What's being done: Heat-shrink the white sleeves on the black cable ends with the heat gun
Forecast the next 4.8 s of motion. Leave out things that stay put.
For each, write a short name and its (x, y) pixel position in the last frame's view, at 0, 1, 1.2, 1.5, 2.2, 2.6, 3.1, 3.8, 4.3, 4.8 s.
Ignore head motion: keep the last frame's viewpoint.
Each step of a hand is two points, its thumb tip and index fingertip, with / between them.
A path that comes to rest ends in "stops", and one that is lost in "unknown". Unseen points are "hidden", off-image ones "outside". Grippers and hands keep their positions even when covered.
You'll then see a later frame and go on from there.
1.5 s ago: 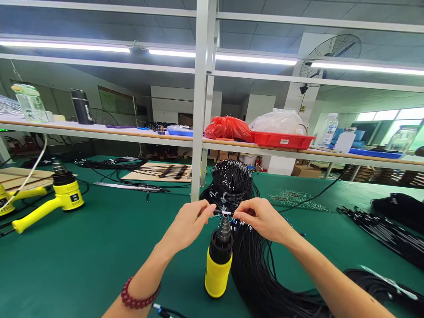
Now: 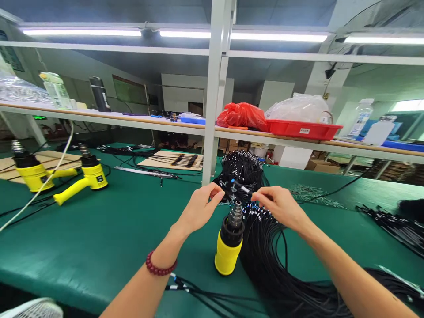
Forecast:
black cable with white sleeve: (180, 281) (167, 248) (210, 225) (249, 207) (241, 199) (240, 198) (240, 197) (241, 199) (240, 198) (237, 202)
left hand: (222, 194)/(220, 199) (170, 249)/(168, 253) (209, 226)/(200, 235) (241, 206)/(235, 212) (229, 194)/(222, 206) (230, 195)/(225, 203) (229, 191)/(222, 206) (230, 193)/(223, 207) (229, 192)/(223, 204) (228, 189)/(221, 206)
right hand: (255, 194)/(254, 203) (269, 202)/(268, 207) (258, 216)/(249, 210) (253, 206)/(257, 216) (245, 199)/(254, 205) (245, 199)/(253, 204) (248, 199)/(250, 207) (250, 200)/(249, 209) (249, 199)/(250, 211) (247, 199)/(251, 215)

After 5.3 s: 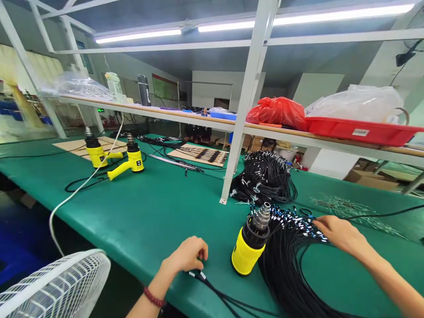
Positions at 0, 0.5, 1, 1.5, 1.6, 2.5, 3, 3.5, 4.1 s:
black cable with white sleeve: (202, 275) (201, 258) (277, 233) (297, 206) (297, 203) (292, 197) stops
left hand: (202, 266)/(205, 262) (197, 258)/(199, 260) (261, 222)/(253, 226) (267, 201)/(246, 207) (265, 196)/(247, 206) (261, 193)/(254, 200) (260, 194)/(253, 203) (261, 191)/(250, 205) (259, 189)/(248, 205)
right hand: (314, 219)/(315, 226) (311, 215)/(309, 218) (280, 239)/(272, 243) (282, 205)/(294, 215) (280, 203)/(292, 212) (280, 200)/(281, 211) (278, 204)/(279, 210) (281, 203)/(280, 212) (281, 203)/(279, 214)

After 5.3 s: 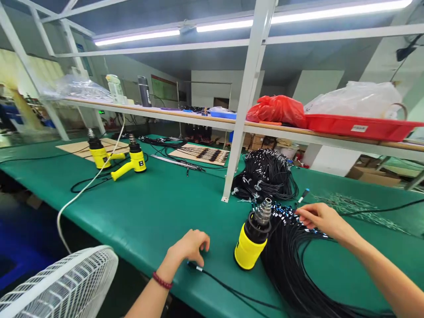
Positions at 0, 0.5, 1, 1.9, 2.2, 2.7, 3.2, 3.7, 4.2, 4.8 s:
black cable with white sleeve: (199, 269) (214, 257) (263, 218) (275, 189) stops
left hand: (201, 266)/(206, 251) (192, 257)/(190, 259) (262, 208)/(258, 213) (260, 188)/(249, 199) (260, 189)/(253, 195) (260, 186)/(251, 196) (259, 189)/(253, 193) (258, 186)/(252, 197) (257, 184)/(248, 199) (259, 184)/(248, 200)

